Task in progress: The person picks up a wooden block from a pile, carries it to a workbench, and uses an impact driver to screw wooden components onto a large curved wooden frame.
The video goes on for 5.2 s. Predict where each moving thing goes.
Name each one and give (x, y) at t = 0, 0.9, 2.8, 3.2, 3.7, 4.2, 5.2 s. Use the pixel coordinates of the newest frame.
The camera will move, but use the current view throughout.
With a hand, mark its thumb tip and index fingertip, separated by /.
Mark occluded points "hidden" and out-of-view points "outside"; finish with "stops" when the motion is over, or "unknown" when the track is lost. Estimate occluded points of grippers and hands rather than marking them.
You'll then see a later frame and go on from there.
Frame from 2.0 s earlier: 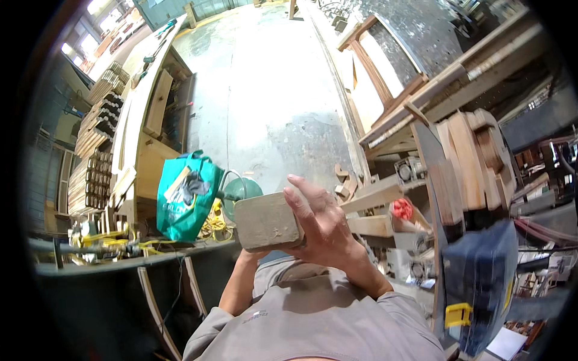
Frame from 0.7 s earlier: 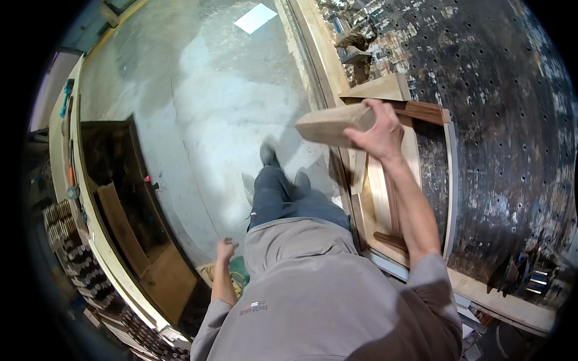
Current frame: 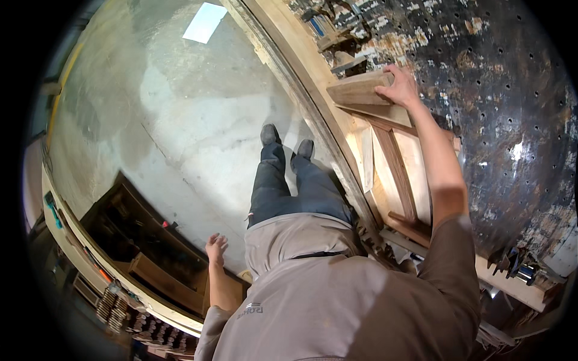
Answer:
thick wooden block: (359, 90) (367, 85) stops
left hand: (222, 237)/(220, 233) (236, 229)/(232, 223) (208, 191)/(205, 185) (343, 359)/outside (348, 351)/(353, 349) (217, 186)/(216, 180) (263, 253)/(261, 251)
right hand: (380, 88)/(387, 70) (403, 79)/(398, 66) (342, 225)/(341, 224) (330, 225)/(329, 223) (320, 242)/(320, 239) (332, 236)/(333, 232) (415, 118)/(420, 114)

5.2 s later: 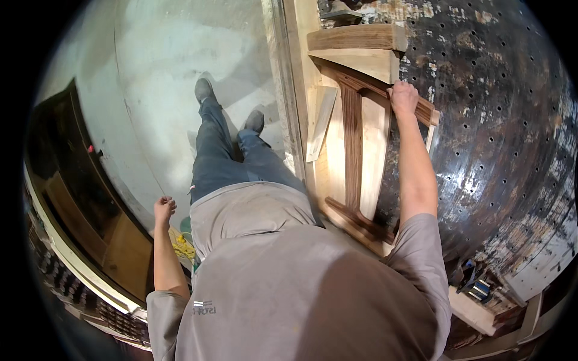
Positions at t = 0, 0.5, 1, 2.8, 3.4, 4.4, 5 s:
left hand: (173, 198)/(172, 196) (184, 186)/(183, 184) (181, 194)/(180, 192) (148, 161)/(148, 153) (130, 76)/(135, 69) (197, 41)/(211, 51) (126, 82)/(127, 84)
right hand: (391, 88)/(398, 87) (396, 83)/(400, 86) (397, 83)/(400, 87) (323, 164)/(322, 162) (261, 187)/(259, 182) (132, 122)/(137, 85) (210, 184)/(213, 183)

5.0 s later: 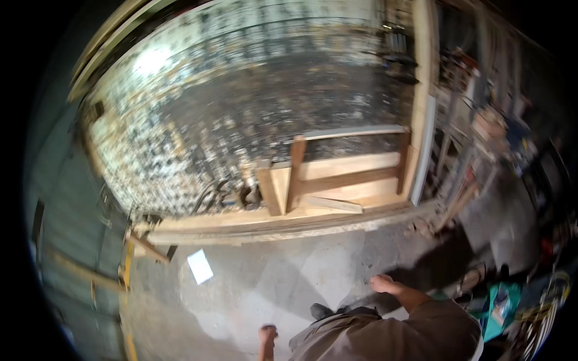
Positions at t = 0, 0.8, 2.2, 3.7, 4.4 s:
left hand: (274, 326)/(275, 327) (306, 255)/(305, 255) (356, 337)/(358, 337) (276, 340)/(279, 339) (278, 285)/(280, 284)
right hand: (371, 283)/(373, 281) outside outside outside (401, 360)/(412, 354)

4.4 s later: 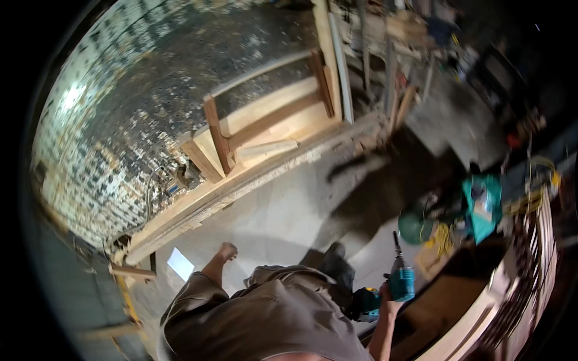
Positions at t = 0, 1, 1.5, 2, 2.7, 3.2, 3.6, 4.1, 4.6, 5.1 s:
teal cordless impact driver: (396, 285) outside outside outside outside (333, 30) (335, 48) (337, 34) (336, 30) (337, 36)
left hand: (240, 248)/(241, 247) outside outside outside outside (312, 13)/(303, 10) (317, 18)/(309, 14) (313, 17)/(305, 15) (318, 19)/(302, 20) (317, 20)/(302, 22)
right hand: (387, 284)/(396, 274) (330, 11)/(328, 8) (315, 1)/outside (309, 1)/(311, 0) (314, 13)/(313, 9) (323, 51)/(323, 48) (324, 68)/(324, 62) (328, 58)/(329, 55) (333, 61)/(336, 60) (333, 67)/(334, 66)

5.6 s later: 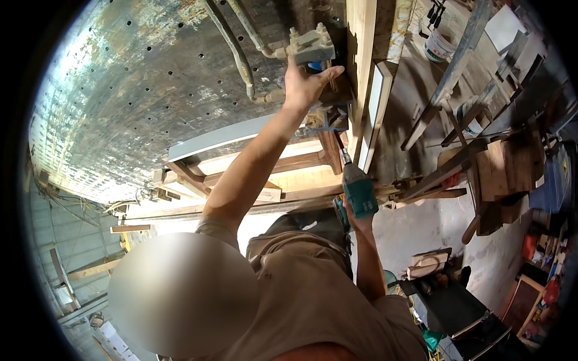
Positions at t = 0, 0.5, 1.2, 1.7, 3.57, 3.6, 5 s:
teal cordless impact driver: (358, 193) (349, 208) (322, 240) (356, 188) (343, 155) (345, 154) (330, 153)
left hand: (338, 68)/(315, 53) (315, 96)/(299, 77) (243, 171)/(239, 162) (321, 83)/(298, 61) (320, 66)/(306, 44) (319, 65)/(305, 45) (309, 53)/(309, 47)
right hand: (350, 198)/(353, 184) (335, 212)/(339, 206) (309, 246)/(319, 233) (341, 189)/(360, 173) (352, 157)/(350, 141) (350, 156)/(351, 140) (323, 154)/(346, 137)

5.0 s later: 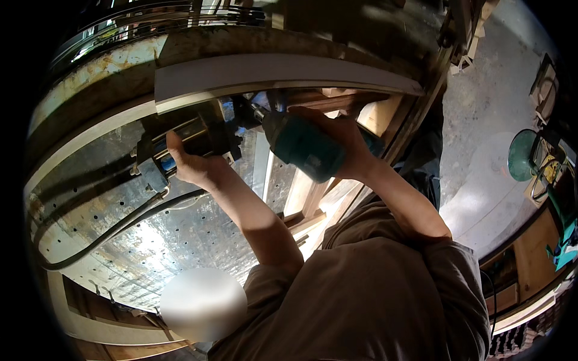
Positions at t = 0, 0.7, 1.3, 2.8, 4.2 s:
teal cordless impact driver: (305, 146) (313, 151) (304, 154) (334, 136) (316, 97)
left hand: (167, 140)/(172, 123) (163, 142)/(172, 121) (163, 134)/(171, 118) (143, 177)/(136, 174) (107, 136)/(103, 136)
right hand: (301, 157)/(297, 110) (303, 162)/(307, 115) (295, 165)/(300, 119) (320, 128)/(307, 109) (303, 124)/(297, 105)

